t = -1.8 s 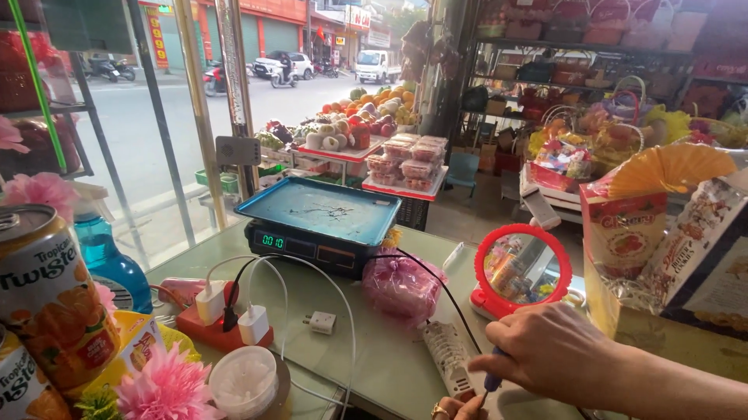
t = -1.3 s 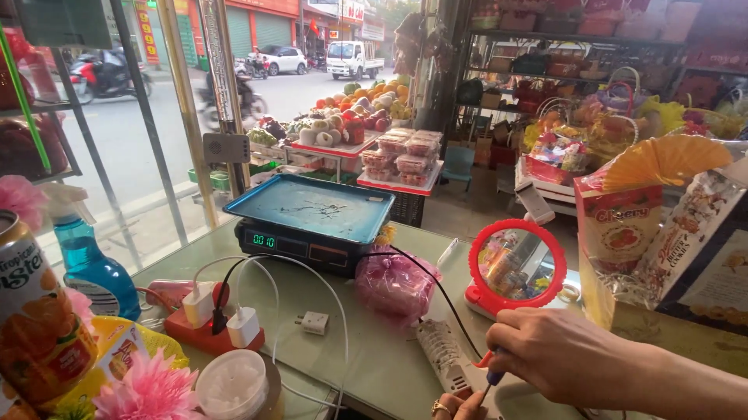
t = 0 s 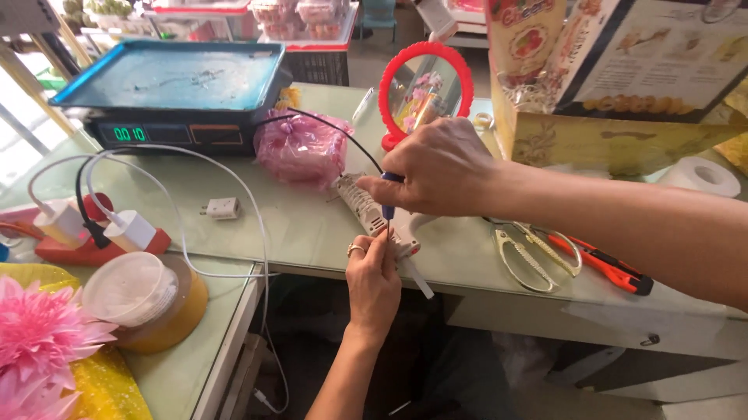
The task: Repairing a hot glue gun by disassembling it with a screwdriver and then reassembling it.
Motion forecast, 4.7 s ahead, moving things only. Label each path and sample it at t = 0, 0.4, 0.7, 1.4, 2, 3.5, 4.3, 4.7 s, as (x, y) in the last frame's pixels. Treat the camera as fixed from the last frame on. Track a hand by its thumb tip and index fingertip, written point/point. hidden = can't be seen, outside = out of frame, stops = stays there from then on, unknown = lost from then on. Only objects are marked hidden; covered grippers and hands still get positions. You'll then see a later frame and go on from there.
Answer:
blue-handled screwdriver: (388, 205) (399, 202) (393, 200) (396, 195) (403, 202) (400, 186) (567, 206) (567, 206)
left hand: (389, 241)/(391, 226) (393, 239)/(394, 226) (392, 239)/(394, 228) (391, 238)/(394, 227) (391, 239)/(394, 224) (392, 249)/(389, 233) (400, 264)/(386, 231) (398, 260)/(384, 234)
right hand: (370, 187)/(413, 182) (391, 180)/(404, 179) (375, 178)/(407, 174) (386, 182)/(410, 170) (389, 191)/(404, 179) (373, 160)/(431, 149) (480, 221)/(473, 206) (437, 227)/(406, 203)

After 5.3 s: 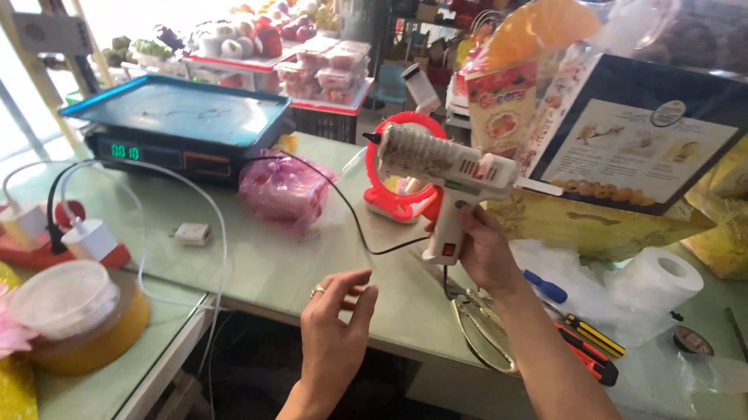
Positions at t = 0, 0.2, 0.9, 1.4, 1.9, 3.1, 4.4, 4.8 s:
white hot glue gun: (453, 175) (449, 177) (370, 221) (367, 222) (382, 219) (445, 195) (443, 197) (439, 198)
left hand: (371, 291)/(371, 277) (378, 287)/(378, 279) (368, 263)/(364, 252) (373, 267)/(366, 259) (368, 265)/(365, 253) (372, 241)/(382, 237) (376, 244)/(384, 240) (379, 245)/(385, 239)
right hand: (464, 210)/(445, 199) (462, 205)/(438, 198) (393, 232)/(375, 240) (394, 230)/(373, 247) (391, 247)/(381, 242) (439, 226)/(422, 213) (434, 233)/(413, 204) (419, 237)/(409, 210)

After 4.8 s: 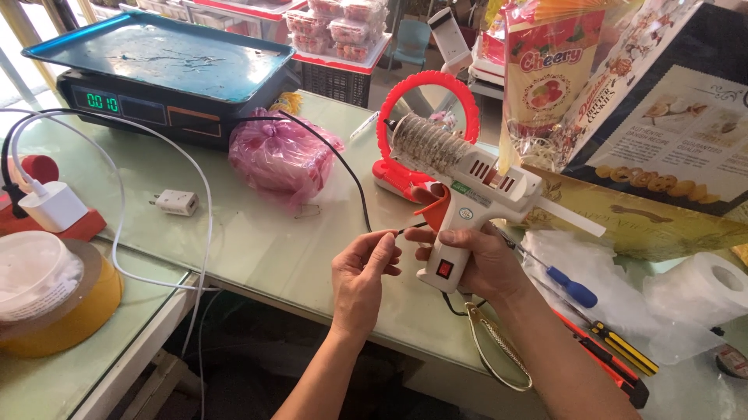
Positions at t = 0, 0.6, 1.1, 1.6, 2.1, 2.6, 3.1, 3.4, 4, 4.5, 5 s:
white hot glue gun: (467, 187) (467, 185) (444, 192) (313, 295) (309, 322) (302, 375) outside outside (297, 407) (324, 356) (323, 350)
left hand: (389, 237)/(396, 229) (388, 238)/(396, 230) (361, 246)/(369, 238) (292, 297)/(309, 281) (291, 354)/(298, 304) outside/(291, 360) outside/(290, 389) outside/(285, 407) outside/(289, 380) (359, 408)/(313, 346) (363, 400)/(308, 333)
right hand: (439, 233)/(428, 198) (442, 231)/(431, 196) (415, 226)/(410, 242) (349, 325)/(336, 266) (364, 359)/(361, 280) (371, 377)/(373, 327) outside/(296, 386) outside/(293, 403) outside/(309, 356) (294, 411)/(309, 364) (505, 281)/(486, 290)

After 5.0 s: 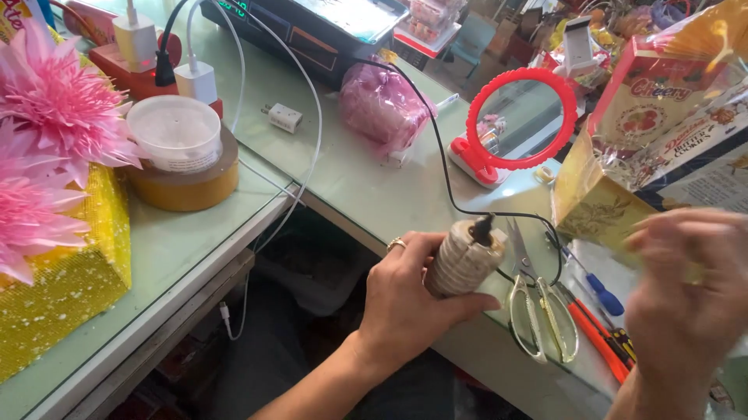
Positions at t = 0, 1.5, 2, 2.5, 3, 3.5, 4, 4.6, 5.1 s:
white hot glue gun: (464, 262) (413, 259) (446, 274) (587, 272) (541, 253) (539, 256) (545, 258) (551, 245) (555, 257)
left hand: (496, 306)/(450, 247) (413, 231)/(403, 216) (455, 301)/(446, 249) (575, 310)/(595, 241) (493, 264)/(544, 231) (507, 272)/(545, 234) (523, 275)/(553, 235) (544, 275)/(556, 229) (548, 287)/(560, 238)
right hand: (646, 243)/(629, 245) (453, 233)/(445, 224) (470, 259)/(457, 225) (622, 297)/(620, 247) (553, 274)/(580, 243) (549, 273)/(575, 247) (550, 275)/(576, 243) (551, 315)/(563, 296) (499, 329)/(501, 306)

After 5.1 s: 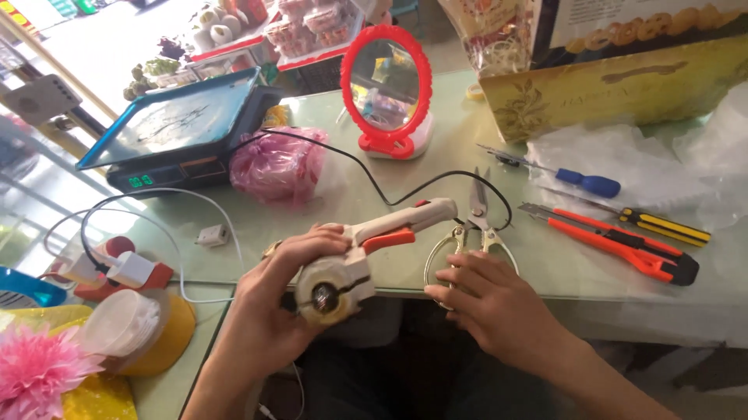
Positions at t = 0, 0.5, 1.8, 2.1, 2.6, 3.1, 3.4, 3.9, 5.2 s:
white hot glue gun: (345, 271) (330, 232) (314, 276) (311, 279) (332, 285) (323, 289) (326, 289) (336, 276) (326, 322)
left hand: (354, 304)/(339, 250) (331, 262)/(310, 196) (284, 257)/(282, 226) (284, 257)/(285, 240) (295, 253)/(302, 249) (295, 262)/(300, 253) (295, 262)/(302, 253) (297, 247)/(300, 246) (283, 309)/(279, 293)
right hand: (451, 311)/(429, 293) (489, 291)/(459, 289) (380, 275)/(339, 225) (374, 283)/(347, 227) (395, 286)/(373, 245) (365, 279)/(356, 268) (369, 278)/(356, 267) (541, 204)/(533, 190) (593, 190)/(602, 167)

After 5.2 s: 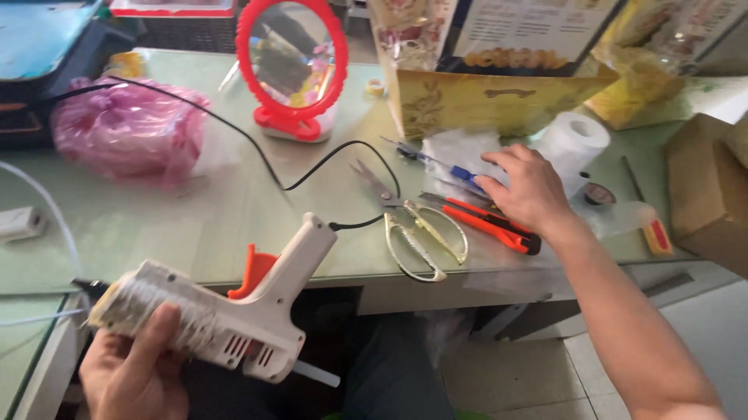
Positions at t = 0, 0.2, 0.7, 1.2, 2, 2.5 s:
white hot glue gun: (228, 321) (246, 318) (240, 322) (220, 331) (239, 323) (241, 349)
yellow and black screwdriver: (510, 209) (510, 209) (510, 209) (510, 209) (510, 209) (545, 180)
left hand: (168, 310)/(156, 292) (181, 307)/(173, 290) (194, 325)/(192, 298) (170, 341)/(171, 298) (191, 321)/(205, 296) (199, 354)/(192, 314)
right hand: (479, 179)/(483, 161) (496, 193)/(497, 181) (513, 202)/(514, 196) (472, 172)/(474, 159) (536, 204)/(537, 189) (548, 192)/(557, 171)

